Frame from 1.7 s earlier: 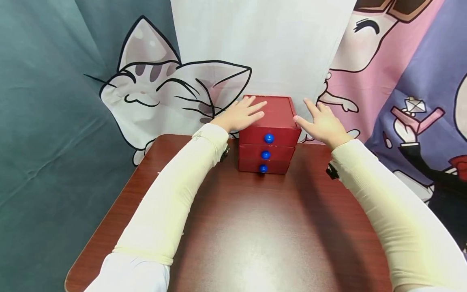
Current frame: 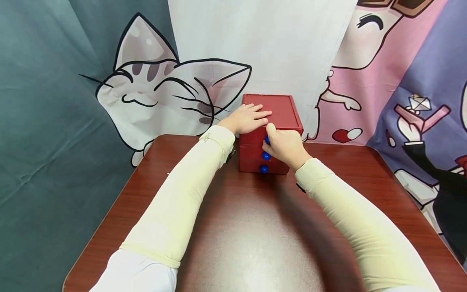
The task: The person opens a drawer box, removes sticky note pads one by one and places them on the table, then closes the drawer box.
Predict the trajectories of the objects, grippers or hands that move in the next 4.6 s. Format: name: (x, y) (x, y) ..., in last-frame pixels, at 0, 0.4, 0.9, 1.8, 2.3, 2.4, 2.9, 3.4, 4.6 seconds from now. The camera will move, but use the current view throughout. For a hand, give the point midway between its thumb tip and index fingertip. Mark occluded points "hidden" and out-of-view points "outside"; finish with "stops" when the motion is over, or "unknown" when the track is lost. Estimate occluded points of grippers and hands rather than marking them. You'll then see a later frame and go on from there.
red drawer with blue knob: (269, 138) (269, 138) (270, 141) (271, 145) (272, 148) (272, 149) (273, 151) (273, 153) (274, 161)
right hand: (269, 138) (269, 139) (270, 142) (271, 148) (272, 150) (271, 151) (272, 154) (273, 157) (273, 164)

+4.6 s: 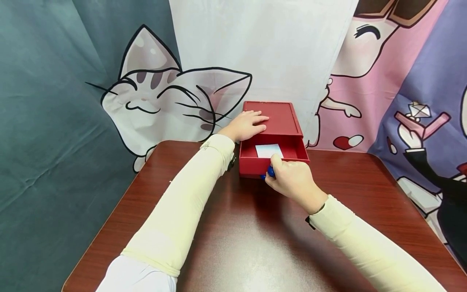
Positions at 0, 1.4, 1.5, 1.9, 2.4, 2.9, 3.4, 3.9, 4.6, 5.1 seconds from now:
light blue sticky note pad: (269, 152) (269, 152) (269, 152) (269, 151) (267, 151) (271, 144) (280, 136) (303, 123) (321, 146) (312, 164)
right hand: (272, 170) (268, 154) (269, 155) (269, 155) (266, 156) (272, 145) (286, 132) (316, 118) (330, 144) (314, 164)

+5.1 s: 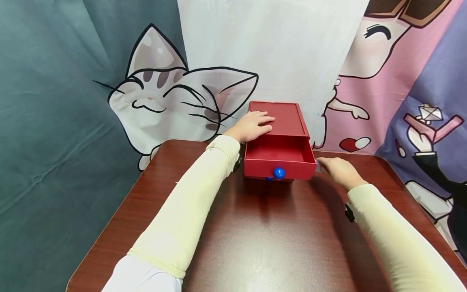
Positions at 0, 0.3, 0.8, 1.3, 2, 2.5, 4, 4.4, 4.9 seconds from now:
red drawer with blue knob: (279, 170) (279, 170) (279, 170) (279, 170) (279, 170) (279, 170) (279, 168) (278, 164) (277, 156)
light blue sticky note pad: (319, 165) (316, 168) (312, 173) (307, 178) (310, 174) (312, 170) stops
right hand: (320, 166) (316, 173) (314, 183) (311, 181) (310, 176) (316, 153) (275, 171) (275, 167) (274, 159)

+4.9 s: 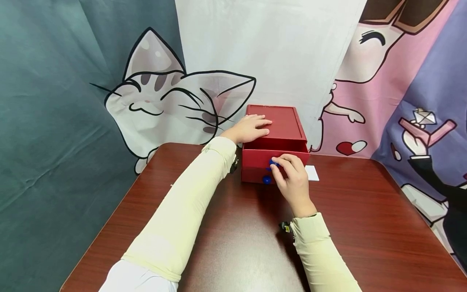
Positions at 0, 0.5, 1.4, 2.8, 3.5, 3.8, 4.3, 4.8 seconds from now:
red drawer with blue knob: (274, 160) (273, 152) (273, 148) stops
red drawer with blue knob: hidden (269, 164) (269, 164) (269, 166) (270, 171) (270, 173) (270, 176) (271, 179)
right hand: (272, 162) (272, 155) (274, 151) (265, 166) (267, 171) (268, 173) (267, 178) (268, 182)

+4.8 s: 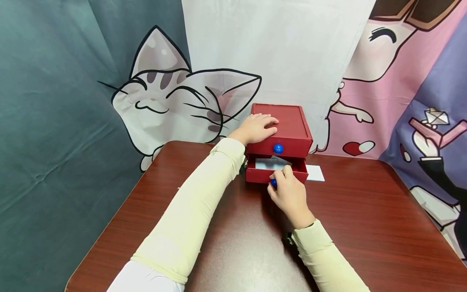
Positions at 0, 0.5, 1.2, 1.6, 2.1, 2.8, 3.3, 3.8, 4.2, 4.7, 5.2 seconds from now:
red drawer with blue knob: (275, 178) (275, 181) (276, 185) (276, 188) stops
light blue sticky note pad: (266, 164) (266, 164) (266, 164) (266, 164) (266, 164) (265, 173) (265, 165) (285, 161) (320, 159) (343, 169) (338, 181)
right hand: (273, 181) (273, 185) (274, 190) (272, 192) (274, 172) (269, 178) (273, 169) (295, 162) (334, 158) (350, 170) (346, 184)

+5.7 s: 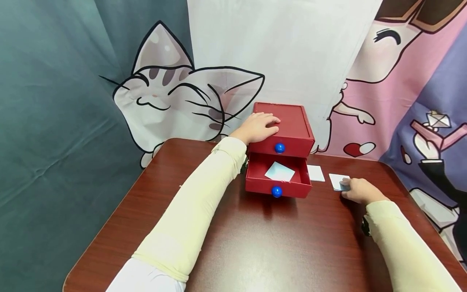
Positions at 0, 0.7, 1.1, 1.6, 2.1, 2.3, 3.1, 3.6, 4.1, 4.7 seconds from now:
light blue sticky note pad: (341, 182) (337, 176) (336, 174) (336, 175) (338, 175) (338, 175) (338, 175) (338, 175) (338, 175) hidden
light blue sticky note pad: (279, 172) (279, 172) (279, 172) (279, 172) (279, 172) (279, 172) (278, 172) (279, 171) (280, 168) (285, 161)
right hand: (343, 189) (338, 180) (337, 179) (338, 177) (328, 155) (310, 160) (277, 176) (274, 178) (278, 172) (284, 165)

